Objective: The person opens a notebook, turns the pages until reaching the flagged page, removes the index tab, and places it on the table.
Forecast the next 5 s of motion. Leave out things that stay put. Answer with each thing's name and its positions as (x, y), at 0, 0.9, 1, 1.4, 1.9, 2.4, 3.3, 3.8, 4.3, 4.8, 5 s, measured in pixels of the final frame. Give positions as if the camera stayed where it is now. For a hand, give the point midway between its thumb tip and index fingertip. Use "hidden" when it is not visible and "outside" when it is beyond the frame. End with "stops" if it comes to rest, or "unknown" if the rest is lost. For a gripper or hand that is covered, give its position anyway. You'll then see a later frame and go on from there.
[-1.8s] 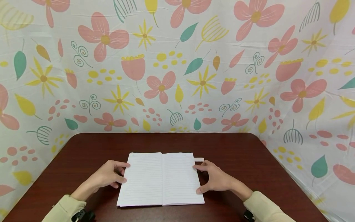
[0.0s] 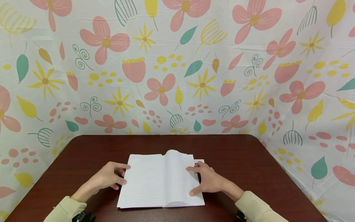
white lined notebook page: (177, 178) (172, 176) (172, 176) (169, 175) (167, 175) (164, 175) (161, 176) (159, 177) (156, 178) (154, 177) (152, 177)
right hand: (193, 180) (185, 180) (184, 180) (181, 180) (178, 180) (175, 179) (169, 177) (168, 175) (167, 175) (165, 175) (164, 175)

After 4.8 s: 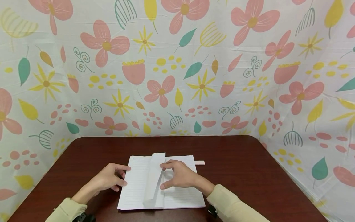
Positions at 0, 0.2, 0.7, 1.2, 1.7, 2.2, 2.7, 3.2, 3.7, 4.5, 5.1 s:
white lined notebook page: (154, 179) (153, 179) (149, 179) (146, 180) (144, 181) stops
right hand: (165, 176) (164, 176) (161, 177) (160, 174) (160, 173) (158, 176) (157, 178) (156, 180) (155, 179) (182, 171) (199, 177)

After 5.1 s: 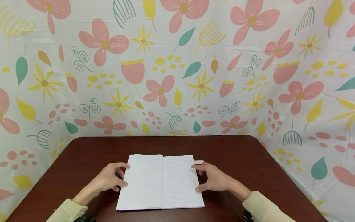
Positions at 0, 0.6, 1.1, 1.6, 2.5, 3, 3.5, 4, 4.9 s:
white lined notebook page: (181, 181) (181, 181) (181, 181) (178, 184) (176, 182) (174, 181) (170, 181) (168, 181) (164, 180)
right hand: (199, 177) (201, 180) (201, 181) (199, 182) (194, 182) (190, 181) (185, 180) (181, 180) (175, 177)

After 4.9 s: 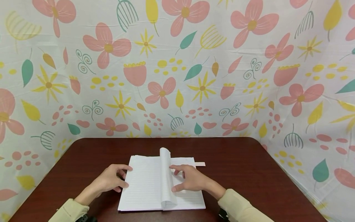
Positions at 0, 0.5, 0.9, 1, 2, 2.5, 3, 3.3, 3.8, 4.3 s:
white lined notebook page: (166, 177) (166, 177) (164, 177) (163, 177) (158, 178) (156, 178) (155, 178) (154, 178) (152, 178) (150, 179)
right hand: (176, 178) (175, 175) (173, 174) (173, 175) (169, 175) (167, 174) (167, 175) (166, 175) (164, 175) (159, 181)

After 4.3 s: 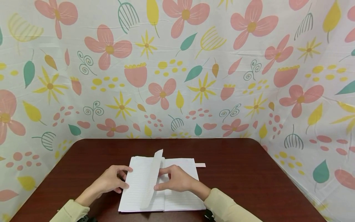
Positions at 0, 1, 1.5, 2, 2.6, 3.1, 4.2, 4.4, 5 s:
white lined notebook page: (151, 179) (144, 183) stops
white lined notebook page: (183, 194) (183, 194) (183, 194) (183, 194) (183, 194) (183, 194) (182, 184) (182, 183) (172, 181)
right hand: (160, 182) (160, 183) (160, 184) (162, 182) (186, 178) (197, 180) (196, 182) (195, 183) (185, 183)

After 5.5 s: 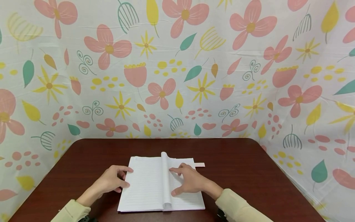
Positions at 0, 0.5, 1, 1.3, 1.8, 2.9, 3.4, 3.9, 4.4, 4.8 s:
white lined notebook page: (166, 179) (162, 178) (161, 178) (158, 179) (155, 178) (144, 182) stops
right hand: (176, 181) (171, 176) (169, 175) (168, 177) (165, 176) (162, 179) (163, 180) (178, 177) (197, 181) (200, 183)

